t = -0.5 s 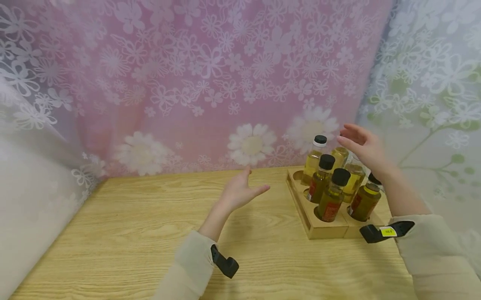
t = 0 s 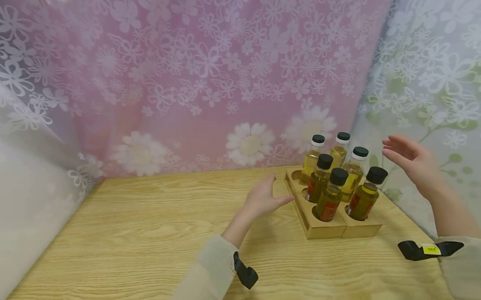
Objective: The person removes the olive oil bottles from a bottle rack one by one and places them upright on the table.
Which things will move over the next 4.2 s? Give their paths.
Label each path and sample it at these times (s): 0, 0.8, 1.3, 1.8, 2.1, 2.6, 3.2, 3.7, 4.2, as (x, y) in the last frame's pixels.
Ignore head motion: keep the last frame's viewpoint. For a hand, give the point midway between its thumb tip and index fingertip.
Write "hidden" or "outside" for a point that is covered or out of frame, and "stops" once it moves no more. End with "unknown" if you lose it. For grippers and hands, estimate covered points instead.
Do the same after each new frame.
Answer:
wooden bottle rack: (332, 208) (332, 208) (334, 209) (333, 209) (333, 209) (322, 209) (308, 210) (297, 210) (280, 211)
dark olive oil bottle with red label: (330, 197) (330, 197) (330, 198) (330, 198) (330, 198) (318, 198) (301, 199) (287, 200) (268, 200)
dark olive oil bottle with red label: (319, 179) (319, 179) (319, 180) (319, 180) (318, 180) (307, 180) (292, 181) (279, 182) (261, 182)
light olive oil bottle with white collar: (311, 161) (311, 161) (311, 161) (311, 161) (311, 161) (303, 160) (288, 161) (276, 161) (259, 161)
dark olive oil bottle with red label: (365, 196) (365, 196) (366, 197) (365, 197) (365, 197) (354, 198) (336, 198) (323, 199) (304, 198)
left hand: (288, 183) (312, 206) (315, 214) (316, 214) (316, 214) (305, 215) (290, 218) (279, 223) (259, 218)
right hand: (389, 145) (379, 210) (372, 213) (373, 212) (373, 213) (365, 214) (347, 214) (335, 214) (317, 214)

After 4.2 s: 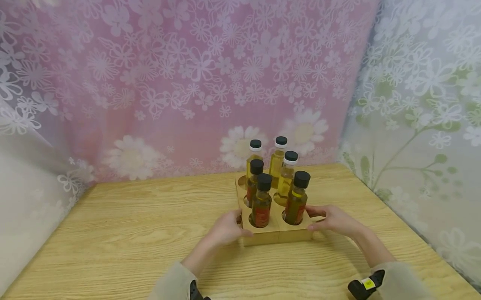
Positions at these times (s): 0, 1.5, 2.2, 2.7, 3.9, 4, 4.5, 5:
wooden bottle rack: (273, 212) (261, 214) stops
dark olive oil bottle with red label: (262, 203) (246, 204) (246, 204) (241, 200) (193, 168) (193, 169) (189, 174) (176, 174)
light olive oil bottle with white collar: (253, 163) (242, 160) stops
dark olive oil bottle with red label: (297, 200) (281, 201) stops
left hand: (253, 220) (240, 206) (254, 200) (250, 196) (200, 161) (201, 162) (196, 166) (182, 166)
right hand: (310, 215) (297, 214) unknown

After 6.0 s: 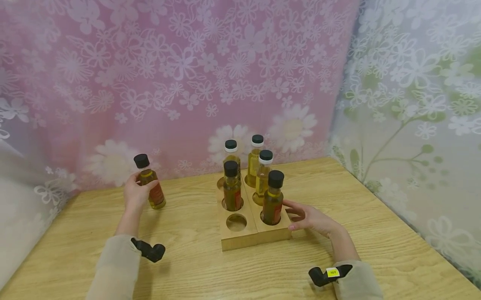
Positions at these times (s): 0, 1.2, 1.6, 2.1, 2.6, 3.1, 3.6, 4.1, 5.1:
dark olive oil bottle with red label: (232, 187) (232, 187) (232, 187) (233, 189) (233, 189) (234, 187) (225, 178) (198, 176) (149, 192)
left hand: (155, 175) (203, 172) (225, 184) (236, 187) (239, 187) (239, 183) (230, 172) (202, 168) (155, 183)

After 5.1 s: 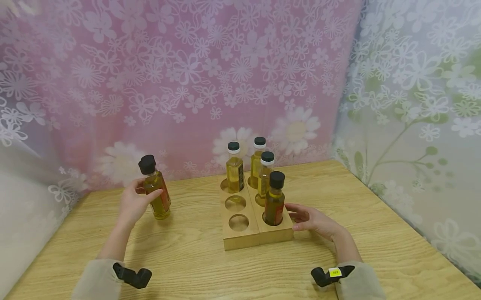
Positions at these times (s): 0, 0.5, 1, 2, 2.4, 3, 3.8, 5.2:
dark olive oil bottle with red label: (155, 191) (148, 196) stops
left hand: (161, 183) (155, 188) (156, 191) (152, 177) (175, 171) (207, 166) (230, 163) (242, 164)

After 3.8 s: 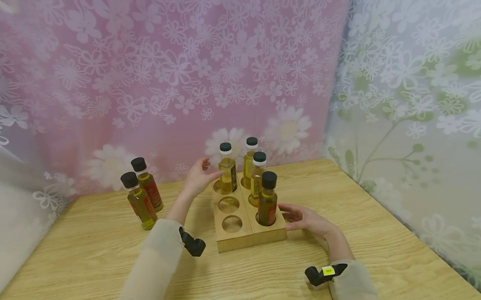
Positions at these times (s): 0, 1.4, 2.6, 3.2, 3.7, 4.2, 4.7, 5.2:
light olive oil bottle with white collar: (228, 169) (227, 169) (217, 162) (192, 168) (167, 183) (148, 196) (131, 208) (124, 218)
left hand: (222, 164) (234, 164) (225, 154) (201, 159) (176, 172) (157, 184) (140, 195) (133, 204)

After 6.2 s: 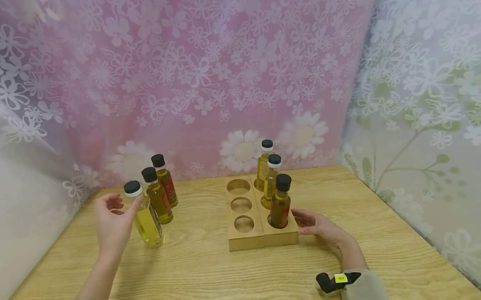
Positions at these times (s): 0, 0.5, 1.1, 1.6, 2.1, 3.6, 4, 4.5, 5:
dark olive oil bottle with red label: (280, 203) (280, 203) (280, 203) (280, 203) (280, 203) (278, 200) (271, 188) (252, 178) (225, 171)
left hand: (138, 198) (190, 200) (238, 199) (263, 197) (281, 196) (286, 196) (279, 183) (261, 172) (234, 164)

